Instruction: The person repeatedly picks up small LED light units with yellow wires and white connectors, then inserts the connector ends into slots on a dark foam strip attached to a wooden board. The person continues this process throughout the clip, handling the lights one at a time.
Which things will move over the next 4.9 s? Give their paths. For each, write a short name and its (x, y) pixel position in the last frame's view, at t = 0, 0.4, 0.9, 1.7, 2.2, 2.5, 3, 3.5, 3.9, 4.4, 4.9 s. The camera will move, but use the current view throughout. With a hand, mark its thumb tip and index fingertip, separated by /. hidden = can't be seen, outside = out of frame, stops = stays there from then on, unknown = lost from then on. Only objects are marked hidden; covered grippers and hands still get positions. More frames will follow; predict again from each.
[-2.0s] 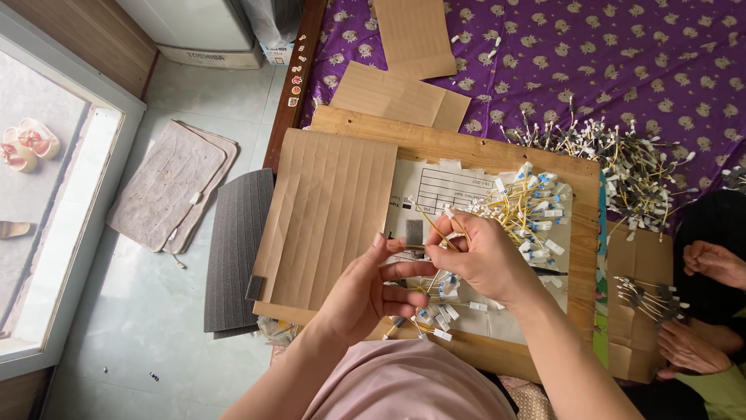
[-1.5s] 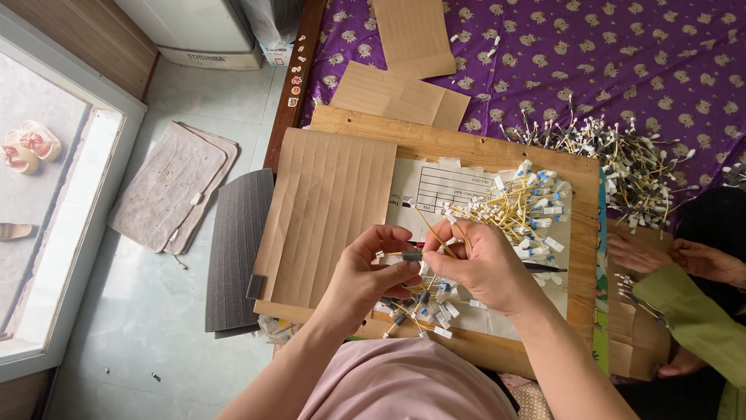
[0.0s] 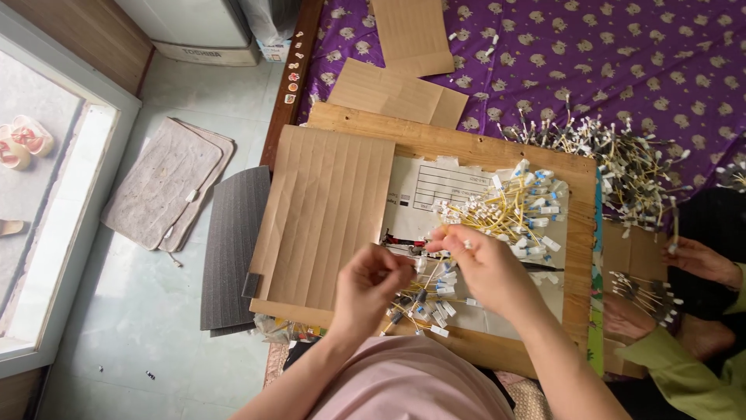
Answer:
yellow wire with white connectors: (415, 268) (412, 289) hidden hidden hidden hidden hidden hidden hidden hidden hidden
small gray foam pad: (252, 285) (252, 285) (251, 289) (249, 296) (245, 297) (234, 311) (381, 264) (396, 251) (400, 251) (397, 243) (399, 230)
left hand: (411, 269)/(398, 268) (388, 267)/(378, 264) (259, 300)/(257, 269) (261, 304)/(257, 289) (271, 318)/(241, 315) (261, 319)/(258, 305) (378, 269)/(373, 248) (398, 256)/(393, 257) (403, 240)/(395, 252) (370, 230)/(408, 251) (361, 226)/(402, 243)
right hand: (450, 239)/(434, 243) (499, 212)/(479, 208) (401, 237)/(393, 227) (407, 244)/(399, 234) (410, 240)/(401, 234) (406, 246)/(398, 236) (413, 250)/(408, 240) (414, 247)/(409, 240) (416, 249)/(406, 237) (410, 247)/(410, 251) (412, 242)/(409, 243)

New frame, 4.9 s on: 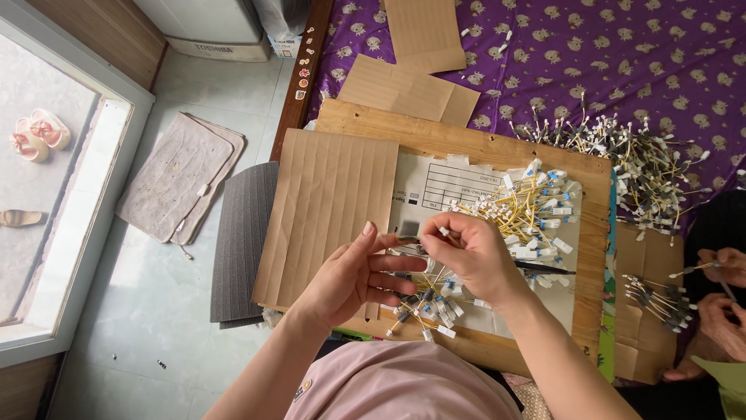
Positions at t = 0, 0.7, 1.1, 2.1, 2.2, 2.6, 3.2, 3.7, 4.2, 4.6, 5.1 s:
brown backing sheet with gray foam pads: (329, 220) (329, 220) (329, 220) (329, 220) (329, 220) (336, 234) (220, 161) (282, 280) (301, 275) (309, 274) (307, 269)
yellow wire with white connectors: (422, 241) (434, 255) (445, 259) hidden hidden hidden hidden hidden hidden hidden hidden
yellow wire with white connectors: hidden (470, 261) (477, 268) (548, 253) (542, 260) (514, 311) (515, 305) (502, 295) (484, 264) (419, 238) (418, 243)
small gray foam pad: (409, 231) (422, 251) (432, 259) hidden hidden hidden hidden hidden hidden hidden hidden
left hand: (370, 226)/(412, 243) (424, 260)/(413, 223) (419, 265)/(420, 214) (362, 155)/(365, 152) (386, 157)/(372, 134) (411, 150)/(373, 142) (135, 217)/(158, 151) (260, 199)/(282, 192) (348, 214)/(358, 193) (354, 212)/(359, 196) (361, 205)/(351, 196)
right hand: (421, 243)/(418, 244) (440, 265)/(434, 264) (448, 264)/(445, 271) (552, 239)/(545, 268) (551, 242)/(540, 214) (504, 321)/(506, 313) (505, 315)/(524, 313) (516, 304)/(496, 316) (485, 268)/(478, 268) (421, 238)/(416, 236) (428, 248)/(423, 243)

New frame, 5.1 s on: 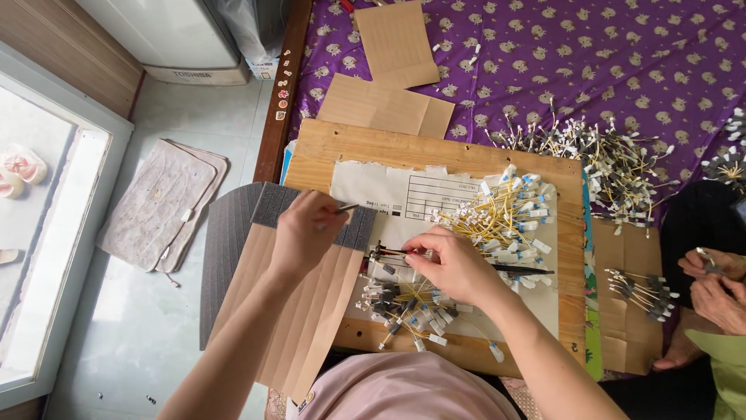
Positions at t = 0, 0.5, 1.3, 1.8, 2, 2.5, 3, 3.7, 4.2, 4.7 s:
yellow wire with white connectors: (403, 252) (403, 254) (412, 256) (415, 267) (424, 271) (416, 275) (421, 279) (412, 294) hidden hidden
small gray foam pad: (346, 209) (396, 266) (401, 255) (405, 266) (411, 267) (404, 275) (399, 281) (393, 290) hidden hidden
left hand: (346, 218)/(336, 210) (392, 275)/(386, 279) (386, 261)/(405, 284) (412, 276)/(404, 246) (374, 244)/(394, 232) (396, 271)/(398, 242) (423, 296)/(425, 255) (389, 282)/(386, 270) (342, 257)/(346, 251) (339, 215)/(349, 210)
right hand: (412, 256)/(407, 252) (411, 263)/(402, 254) (415, 255)/(414, 262) (426, 272)/(423, 279) (428, 277)/(427, 280) (418, 285)/(417, 288) (427, 281)/(438, 301) (522, 216)/(492, 202) (490, 210)/(481, 218) (530, 231)/(551, 250)

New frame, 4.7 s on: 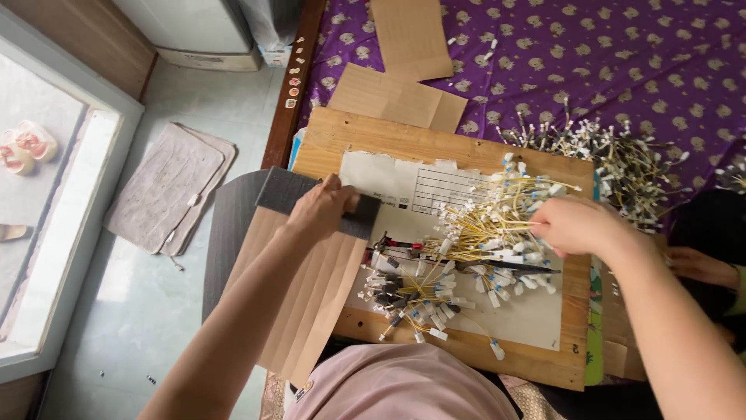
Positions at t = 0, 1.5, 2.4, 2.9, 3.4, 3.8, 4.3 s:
bunch of yellow wires with white connectors: (527, 224) (528, 215) (482, 220) (497, 199) (497, 205) (468, 210) (435, 231)
small gray foam pad: hidden (335, 197) (401, 157) (434, 162) (399, 153) (400, 167) (357, 198)
left hand: (343, 204)/(353, 199) (341, 209)/(324, 195) (422, 189)/(391, 160) (448, 193)/(422, 167) (421, 180)/(394, 158) (420, 204)/(392, 170) (358, 207)/(345, 209)
right hand: (535, 228)/(556, 248) (508, 229)/(516, 214) (479, 215)/(475, 220) (474, 189)/(463, 191) (477, 205)/(454, 189) (453, 207)/(436, 214) (411, 230)/(408, 235)

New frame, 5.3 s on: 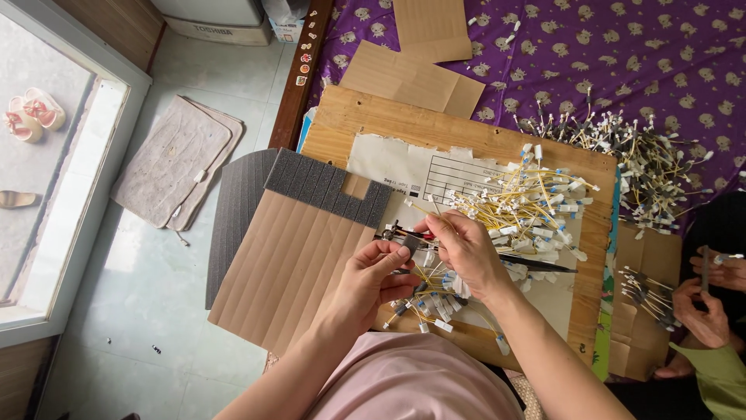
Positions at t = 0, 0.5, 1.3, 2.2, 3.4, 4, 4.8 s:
bunch of yellow wires with white connectors: (449, 236) (449, 236) (455, 223) (463, 233) (526, 211) (443, 237) (445, 238)
small gray foam pad: (409, 245) (409, 243) (412, 228) (412, 241) (394, 269) hidden hidden
left hand: (408, 249)/(404, 254) (417, 235)/(408, 250) (398, 226)/(423, 238) (420, 257)/(407, 209) (409, 265)/(405, 252) (373, 246)/(377, 235) (367, 208)/(374, 187)
right hand: (430, 218)/(417, 229) (429, 250)/(421, 231) (422, 228)/(424, 221) (427, 241)/(428, 236) (515, 194)/(494, 184) (419, 229)/(410, 233) (425, 240)/(420, 241)

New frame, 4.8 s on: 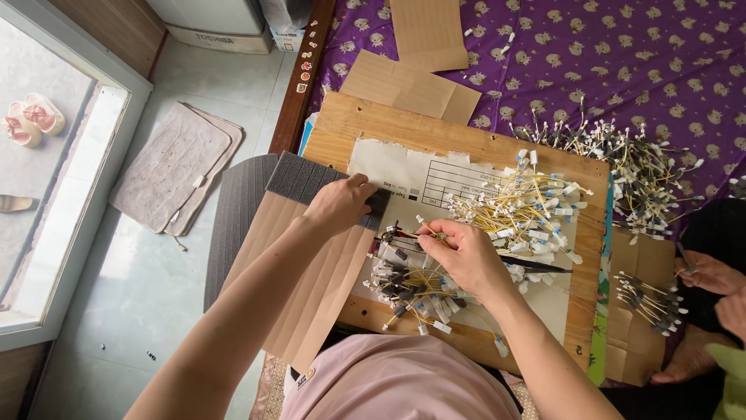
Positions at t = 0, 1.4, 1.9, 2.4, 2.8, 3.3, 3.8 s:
bunch of yellow wires with white connectors: (443, 238) (442, 242) (441, 239) (439, 237) (441, 239) (455, 231) (465, 237)
small gray foam pad: (378, 198) (425, 270) (406, 247) (408, 245) (413, 246) (414, 234) (426, 241)
left hand: (367, 210)/(374, 191) (436, 279)/(428, 270) (409, 253)/(413, 262) (410, 251)/(415, 262) (414, 237)/(421, 256) (385, 223)/(425, 239) (431, 253)/(421, 218)
right hand: (424, 240)/(419, 241) (422, 246)/(416, 236) (424, 245)/(413, 238) (424, 244)/(413, 236) (425, 245)/(414, 236) (429, 236)/(429, 233) (440, 243)/(440, 238)

